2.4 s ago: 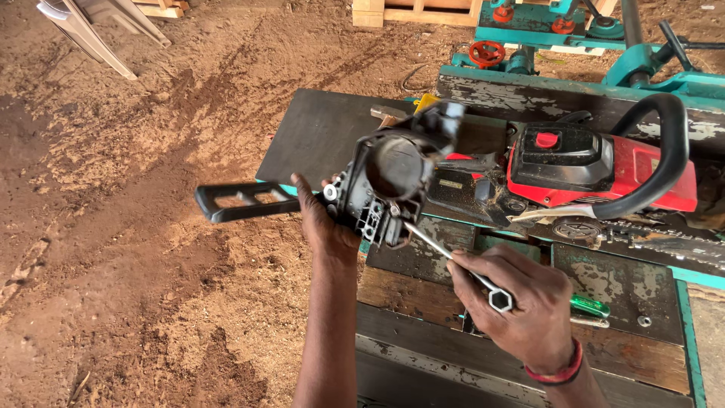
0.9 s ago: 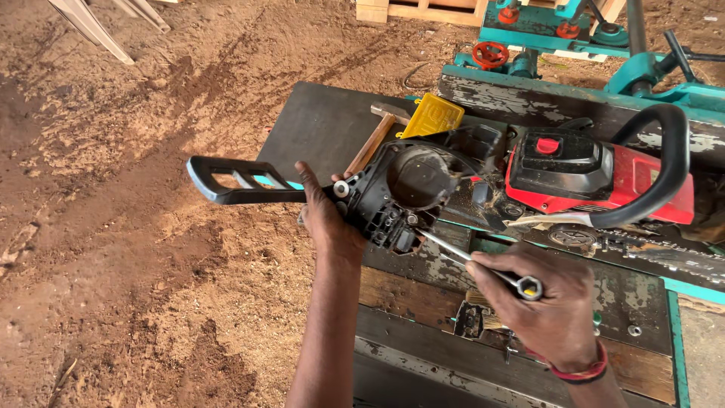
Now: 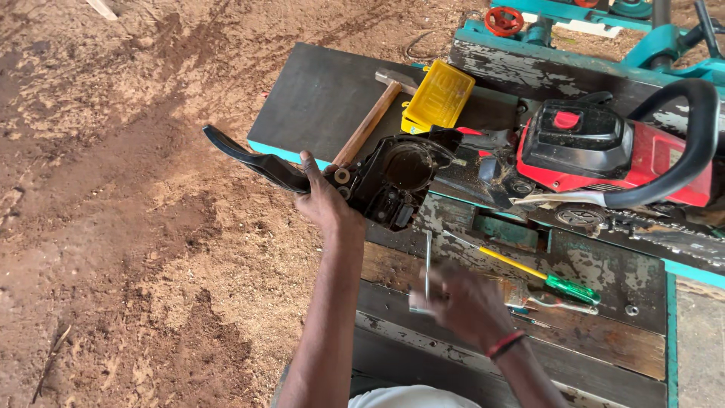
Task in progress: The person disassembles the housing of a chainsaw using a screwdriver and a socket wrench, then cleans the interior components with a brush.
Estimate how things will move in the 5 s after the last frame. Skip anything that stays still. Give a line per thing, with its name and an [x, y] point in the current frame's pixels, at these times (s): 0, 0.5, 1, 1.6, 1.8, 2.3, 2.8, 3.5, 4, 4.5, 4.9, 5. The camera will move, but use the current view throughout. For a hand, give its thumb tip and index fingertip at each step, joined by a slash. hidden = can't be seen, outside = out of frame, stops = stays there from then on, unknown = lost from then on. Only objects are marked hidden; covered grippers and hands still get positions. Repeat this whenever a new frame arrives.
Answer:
black chainsaw clutch cover with hand guard: [376, 181] [385, 180] [384, 184] [370, 177] [362, 175] [362, 173] [361, 177] [382, 212] [362, 219] [353, 224] [361, 221] [363, 220]
silver T-shaped socket wrench: [427, 278] [427, 285] [427, 285] [427, 285] [427, 285] [427, 285] [427, 285] [427, 285] [427, 285] [439, 255] [444, 185] [399, 196]
left hand: [305, 156]/[317, 166] [316, 152]/[320, 161] [324, 153]/[313, 155] [285, 162]/[306, 176] [280, 162]/[304, 176] [283, 162]/[305, 167] [276, 159]/[295, 160] [319, 157]/[351, 165] [341, 186]/[343, 186] [341, 193]/[341, 191] [350, 185]/[348, 187] [354, 182]/[351, 184]
right hand: [415, 297]/[424, 273] [408, 232]/[418, 199] [436, 226]/[445, 200] [471, 253]/[467, 225] [445, 234]/[446, 212] [404, 229]/[408, 210] [417, 318]/[427, 283] [445, 237]/[437, 209] [441, 269]/[433, 262] [472, 265]/[464, 256] [447, 205]/[438, 202] [420, 206]/[417, 202]

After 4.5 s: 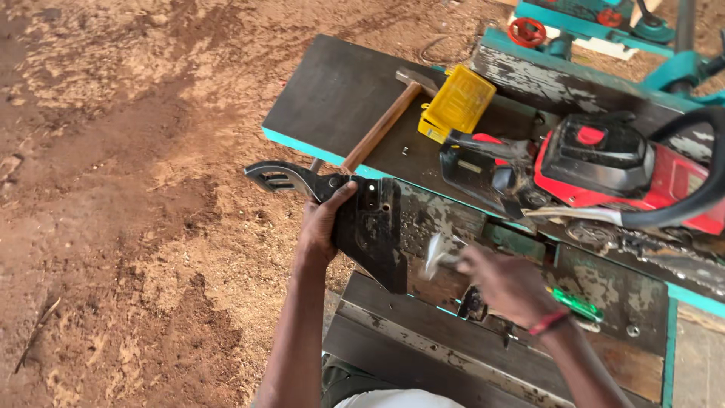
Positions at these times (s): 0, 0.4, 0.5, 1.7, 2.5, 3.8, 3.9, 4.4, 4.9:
black chainsaw clutch cover with hand guard: [360, 221] [369, 219] [371, 218] [391, 221] [393, 227] [394, 232] [396, 226] [397, 228] [394, 222]
silver T-shaped socket wrench: [444, 258] [463, 189] [412, 196] [437, 207] [441, 207] [449, 207] [443, 207] [427, 224] [432, 221]
left hand: [352, 188]/[350, 187] [362, 181]/[358, 183] [366, 178]/[361, 181] [389, 190]/[382, 198] [392, 195]/[384, 202] [392, 195]/[385, 202] [391, 197]/[383, 200] [381, 188]/[380, 192] [375, 182]/[373, 187]
right hand: [474, 271]/[466, 262] [461, 209]/[452, 206] [430, 208]/[428, 204] [448, 228]/[450, 227] [452, 229]/[454, 229] [458, 228]/[461, 223] [454, 230]/[454, 221] [432, 242]/[439, 235] [445, 237]/[447, 234]

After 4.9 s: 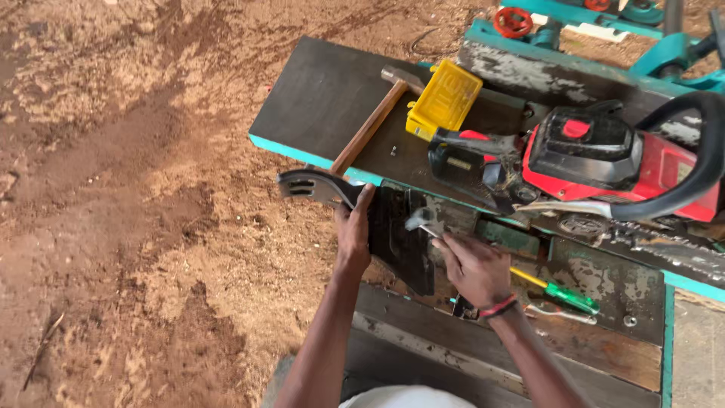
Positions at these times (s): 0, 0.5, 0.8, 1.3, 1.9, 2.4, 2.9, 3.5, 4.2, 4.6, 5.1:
black chainsaw clutch cover with hand guard: [389, 227] [325, 217] [328, 216] [367, 228] [388, 218] [391, 216] [354, 171] [338, 163] [361, 175] [365, 178] [343, 167]
silver T-shaped socket wrench: [425, 227] [484, 206] [456, 220] [471, 216] [495, 194] [449, 221] [492, 212] [492, 213] [472, 223] [467, 232] [468, 229]
left hand: [367, 187]/[367, 191] [273, 188]/[314, 177] [273, 197]/[316, 193] [308, 185]/[354, 183] [366, 205]/[378, 187] [367, 205]/[377, 186] [317, 164]/[333, 159] [297, 163]/[307, 153] [329, 175]/[336, 158] [335, 177]/[339, 156] [339, 155]/[343, 159]
right hand: [440, 242]/[442, 237] [489, 228]/[483, 241] [459, 239]/[456, 258] [439, 255]/[462, 244] [476, 211]/[486, 222] [463, 240]/[451, 240] [499, 228]/[487, 216] [498, 236]/[496, 220] [487, 247]/[485, 235] [478, 257]/[478, 243] [476, 248]/[477, 231]

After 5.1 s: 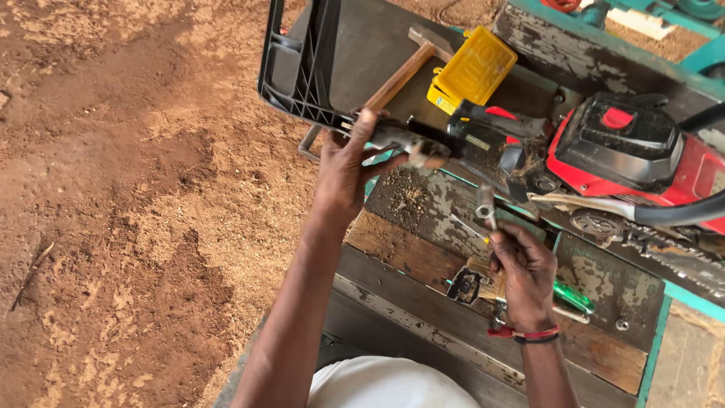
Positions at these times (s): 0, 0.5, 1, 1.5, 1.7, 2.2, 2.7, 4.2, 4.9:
black chainsaw clutch cover with hand guard: [368, 130] [404, 165] [411, 169] [293, 158] [300, 184] [310, 198] [306, 199] [303, 201] [315, 200]
silver T-shaped socket wrench: [489, 215] [471, 189] [477, 182] [443, 219] [439, 215] hidden hidden [427, 201] [427, 201]
small metal tensioner screw: hidden hidden hidden hidden hidden [412, 211] [416, 211] [446, 184] [442, 183]
left hand: [368, 116]/[367, 122] [363, 110]/[383, 135] [372, 114]/[379, 142] [255, 127]/[288, 134] [265, 134]/[297, 150] [275, 144]/[305, 154] [274, 145]/[301, 164] [261, 150]/[291, 159] [278, 147]/[313, 159]
right hand: [495, 237]/[498, 219] [449, 194]/[451, 195] [458, 190]/[458, 195] [457, 242]/[461, 245] [454, 241]/[460, 239] [400, 211]/[409, 207] [403, 208]/[409, 205] [449, 180]/[446, 181] [449, 184]/[445, 181]

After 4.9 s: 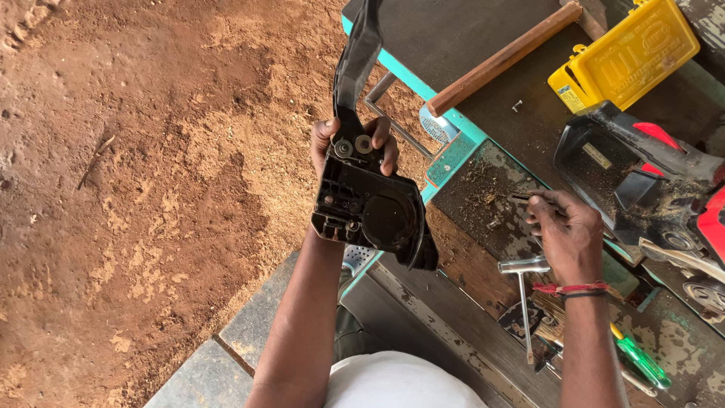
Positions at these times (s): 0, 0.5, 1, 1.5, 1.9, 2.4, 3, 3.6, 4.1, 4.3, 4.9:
black chainsaw clutch cover with hand guard: [362, 198] [357, 197] [351, 196] [364, 199] [353, 196] [354, 159] [330, 141] [502, 219] [541, 235] [566, 225] [573, 228]
small metal tensioner screw: [526, 199] [523, 200] [520, 219] [507, 228] [516, 227] [568, 209] [572, 218] hidden hidden hidden hidden
left hand: [330, 121]/[371, 144] [329, 118]/[365, 135] [322, 113]/[357, 133] [337, 115]/[371, 141] [310, 113]/[350, 139] [277, 111]/[327, 111] [242, 118]/[292, 100] [459, 202]/[463, 179] [501, 189]/[510, 188] [536, 211]/[526, 174] [544, 221]/[520, 181]
right hand: [535, 204]/[530, 197] [531, 200]/[527, 194] [508, 219]/[514, 214] [487, 228]/[496, 223] [502, 215]/[512, 215] [555, 209]/[567, 194] [550, 208]/[560, 201] [568, 208]/[566, 199] [607, 238]/[600, 228] [628, 230]/[623, 218] [625, 235]/[620, 224]

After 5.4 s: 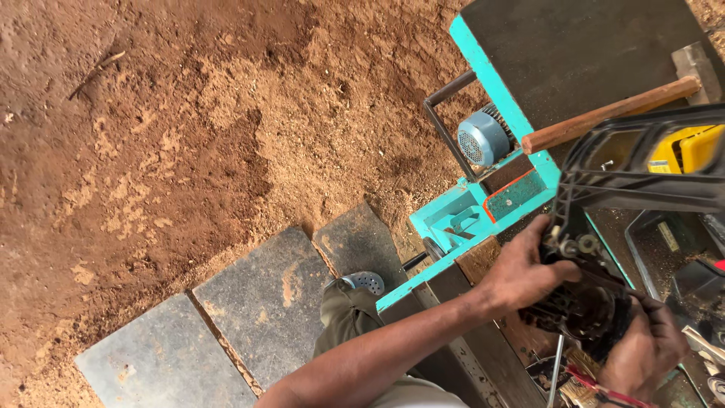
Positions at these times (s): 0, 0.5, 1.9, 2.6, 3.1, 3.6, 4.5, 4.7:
black chainsaw clutch cover with hand guard: [580, 289] [535, 262] [471, 166] [500, 205] [487, 201] [483, 209] [495, 220] [496, 219]
small metal tensioner screw: hidden hidden [634, 312] [638, 349] [650, 377] [636, 389] [547, 401] outside
left hand: [579, 275]/[568, 228] [523, 229]/[524, 219] [429, 145]/[441, 137] [432, 171]/[455, 165] [431, 189]/[451, 167] [428, 202]/[443, 183] [442, 204]/[462, 188] [446, 203]/[462, 186]
right hand: [633, 310]/[627, 298] [608, 284]/[609, 274] [629, 315]/[639, 302] [646, 353]/[651, 341] [670, 383]/[664, 371] [633, 379]/[635, 372] [534, 407]/[534, 406] outside

